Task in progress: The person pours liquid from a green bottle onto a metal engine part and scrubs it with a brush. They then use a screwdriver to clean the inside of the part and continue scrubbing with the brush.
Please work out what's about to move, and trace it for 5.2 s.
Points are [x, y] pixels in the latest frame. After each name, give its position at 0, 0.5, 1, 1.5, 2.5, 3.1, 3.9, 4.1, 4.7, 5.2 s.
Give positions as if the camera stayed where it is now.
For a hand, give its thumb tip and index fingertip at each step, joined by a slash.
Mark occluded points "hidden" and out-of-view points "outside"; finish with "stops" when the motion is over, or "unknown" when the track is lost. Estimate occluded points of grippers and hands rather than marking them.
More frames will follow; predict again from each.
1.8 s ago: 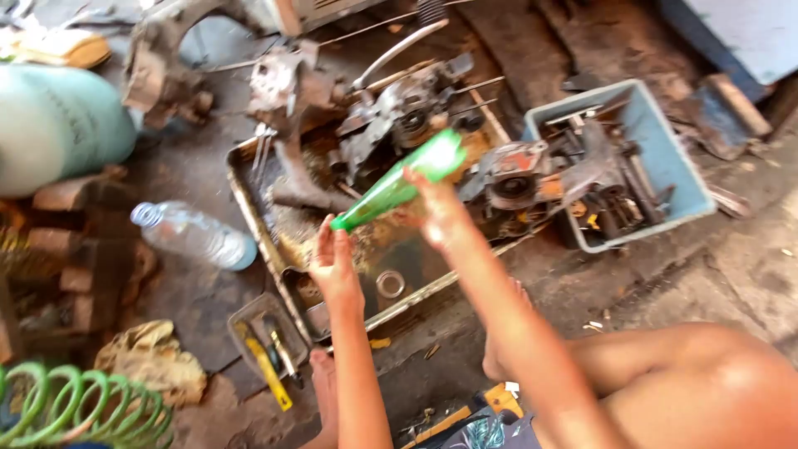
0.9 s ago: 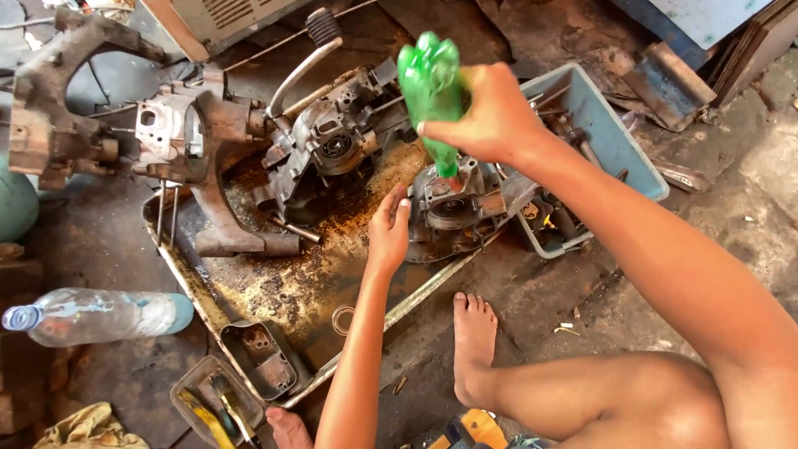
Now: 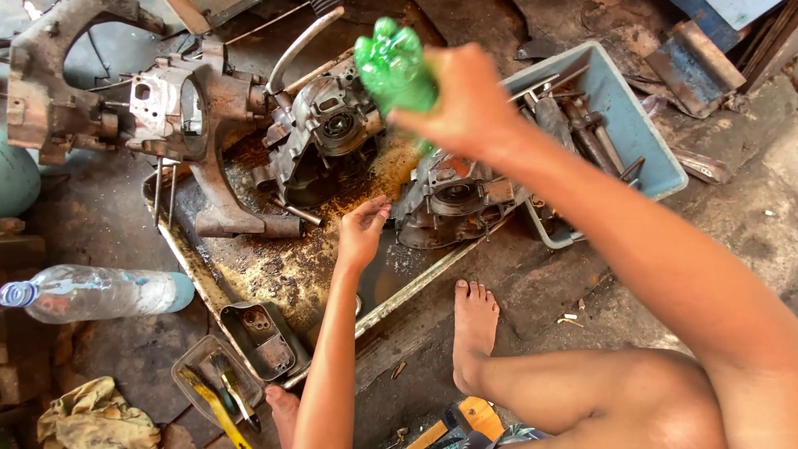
green plastic bottle: [398, 77] [367, 113] [373, 128] [482, 86] [605, 96] [595, 84] [231, 288] [286, 269] [344, 250] [376, 266]
small box-shaped metal engine housing: [259, 339] [259, 339] [259, 339] [259, 339] [259, 339] [259, 339] [270, 328] [271, 322] [293, 321] [306, 326]
left hand: [384, 214]/[383, 198] [352, 226]/[354, 215] [392, 217]/[392, 200] [417, 213]/[411, 201] [423, 213]/[414, 206] [413, 226]/[402, 208] [300, 342]/[252, 357] [305, 340]/[250, 351] [267, 338]/[288, 333] [278, 362]/[307, 320]
right hand: [403, 113]/[409, 75] [366, 144]/[367, 118] [368, 155]/[370, 132] [475, 90]/[489, 50] [585, 105]/[603, 74] [606, 59]/[646, 28] [235, 318]/[248, 275] [274, 283]/[292, 251] [334, 258]/[354, 237] [369, 263]/[390, 249]

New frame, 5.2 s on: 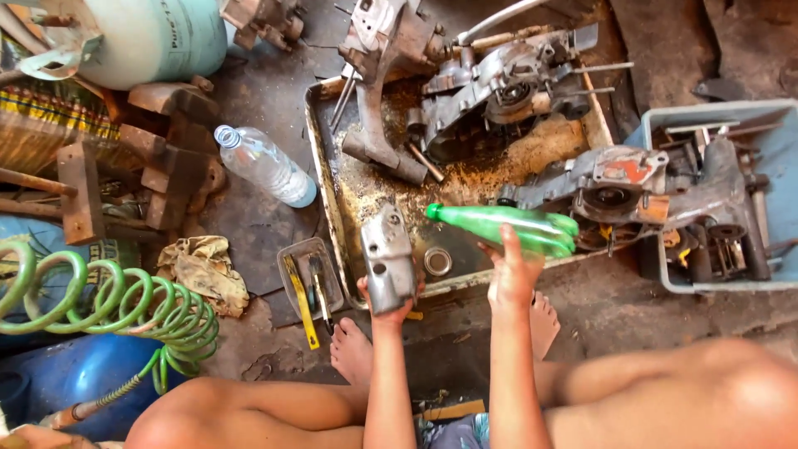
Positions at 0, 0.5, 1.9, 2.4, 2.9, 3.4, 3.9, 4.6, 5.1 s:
green plastic bottle: [509, 228] [514, 232] [306, 230] [301, 222] [309, 224] stops
small box-shaped metal engine housing: [388, 259] [402, 254] [386, 248] [386, 248] [409, 230] [396, 218] [424, 199] [422, 230] [427, 232]
left hand: [363, 277]/[395, 254] [391, 263]/[394, 256] [314, 288]/[298, 286] [306, 205]/[283, 200] [359, 201]/[303, 194] [395, 237]/[375, 235] [423, 232]/[395, 216] [407, 247]/[399, 240] [398, 229]/[412, 239]
right hand: [502, 224]/[521, 219] [515, 226]/[535, 233] [313, 204]/[297, 231] [337, 215]/[324, 240] [415, 248]/[419, 245] [424, 228]/[425, 226] [454, 241]/[455, 201] [457, 264]/[465, 186] [476, 246]/[460, 222]

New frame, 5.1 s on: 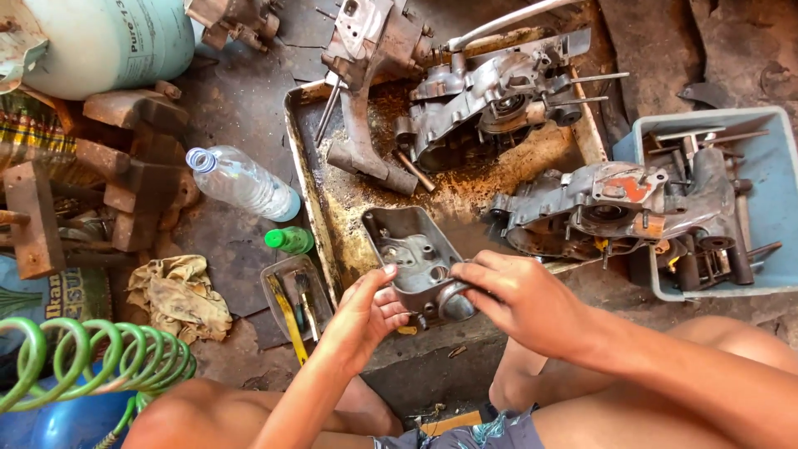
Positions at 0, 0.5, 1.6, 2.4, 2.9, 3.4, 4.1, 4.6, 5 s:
small box-shaped metal engine housing: [416, 262] [439, 281] [434, 284] [427, 290] [435, 288] [441, 290] [441, 301] [443, 307] [442, 312]
left hand: [388, 272]/[402, 277] [427, 327]/[403, 255] [431, 327]/[405, 274] [399, 289]/[386, 298] [400, 293]/[392, 290] [402, 300]/[386, 297] [393, 282]/[399, 276] [421, 310]/[379, 294] [410, 307]/[377, 288]
right hand: [472, 296]/[455, 272] [489, 269]/[471, 257] [453, 264]/[443, 233] [440, 326]/[433, 254] [444, 326]/[435, 254] [448, 330]/[442, 260] [455, 315]/[441, 241] [461, 331]/[443, 255] [461, 324]/[444, 253]

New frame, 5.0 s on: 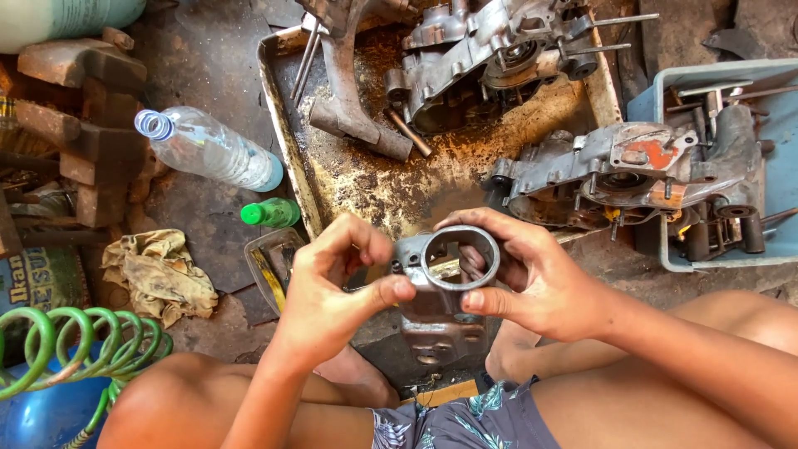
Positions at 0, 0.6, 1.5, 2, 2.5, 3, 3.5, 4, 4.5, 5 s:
small box-shaped metal engine housing: [445, 289] [446, 289] [440, 290] [439, 267] [435, 257] [434, 252] [434, 259] [439, 258] [429, 235] [430, 241]
left hand: [412, 291]/[375, 270] [398, 273]/[407, 265] [403, 282]/[400, 231] [386, 239]/[410, 227] [403, 231]/[397, 226] [409, 230]/[380, 228] [409, 244]/[409, 198] [401, 239]/[408, 227] [412, 234]/[397, 215] [405, 248]/[402, 215]
right hand: [469, 308]/[449, 228] [470, 303]/[447, 227] [465, 305]/[441, 229] [457, 275]/[439, 210] [440, 261]/[433, 201] [426, 268]/[427, 199] [429, 283]/[425, 207] [436, 284]/[431, 208] [432, 271]/[437, 207] [439, 278]/[435, 210]

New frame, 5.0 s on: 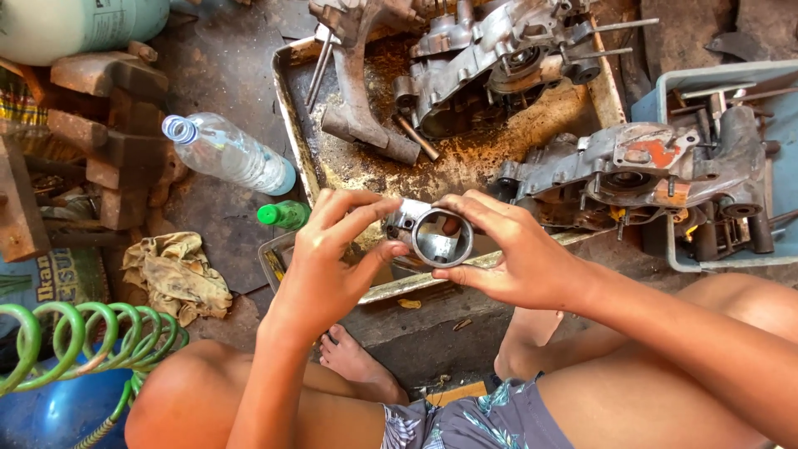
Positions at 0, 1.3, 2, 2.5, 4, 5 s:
small box-shaped metal engine housing: [430, 236] [426, 250] [426, 230] [390, 216] [387, 267] [390, 258]
left hand: [406, 242]/[403, 210] [404, 239]/[385, 231] [363, 191]/[366, 191] [349, 222]/[346, 221] [384, 291]/[364, 268] [371, 256]/[357, 262]
right hand: [440, 272]/[435, 207] [434, 277]/[429, 209] [431, 264]/[431, 198] [390, 212]/[397, 177] [422, 219]/[402, 196] [399, 208]/[403, 206]

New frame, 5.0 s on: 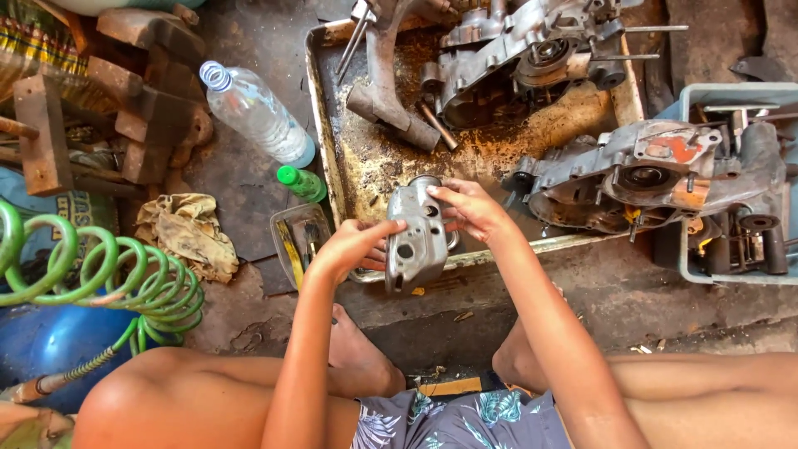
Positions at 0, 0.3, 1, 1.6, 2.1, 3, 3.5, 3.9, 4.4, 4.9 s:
green plastic bottle: [303, 183] [303, 183] [303, 183] [303, 183] [303, 183] [317, 150] [520, 156] [523, 144] [493, 177] [512, 175]
small box-shaped metal engine housing: [415, 234] [412, 235] [408, 232] [403, 226] [393, 235] [354, 241] [392, 206] [405, 220] [400, 225] [399, 230]
left hand: [401, 223]/[383, 235] [392, 216]/[386, 242] [390, 221]/[382, 238] [388, 221]/[382, 219] [383, 228]/[383, 227] [332, 228]/[343, 228] [366, 195]/[377, 197] [385, 205]/[395, 209] [378, 211]/[391, 213] [372, 210]/[381, 213]
right hand: [430, 186]/[431, 188] [425, 195]/[427, 194] [419, 193]/[429, 179] [423, 183]/[421, 157] [422, 187]/[420, 184] [317, 179]/[311, 145] [530, 175]/[497, 139] [520, 158]/[494, 128] [501, 202]/[489, 168] [525, 179]/[458, 166]

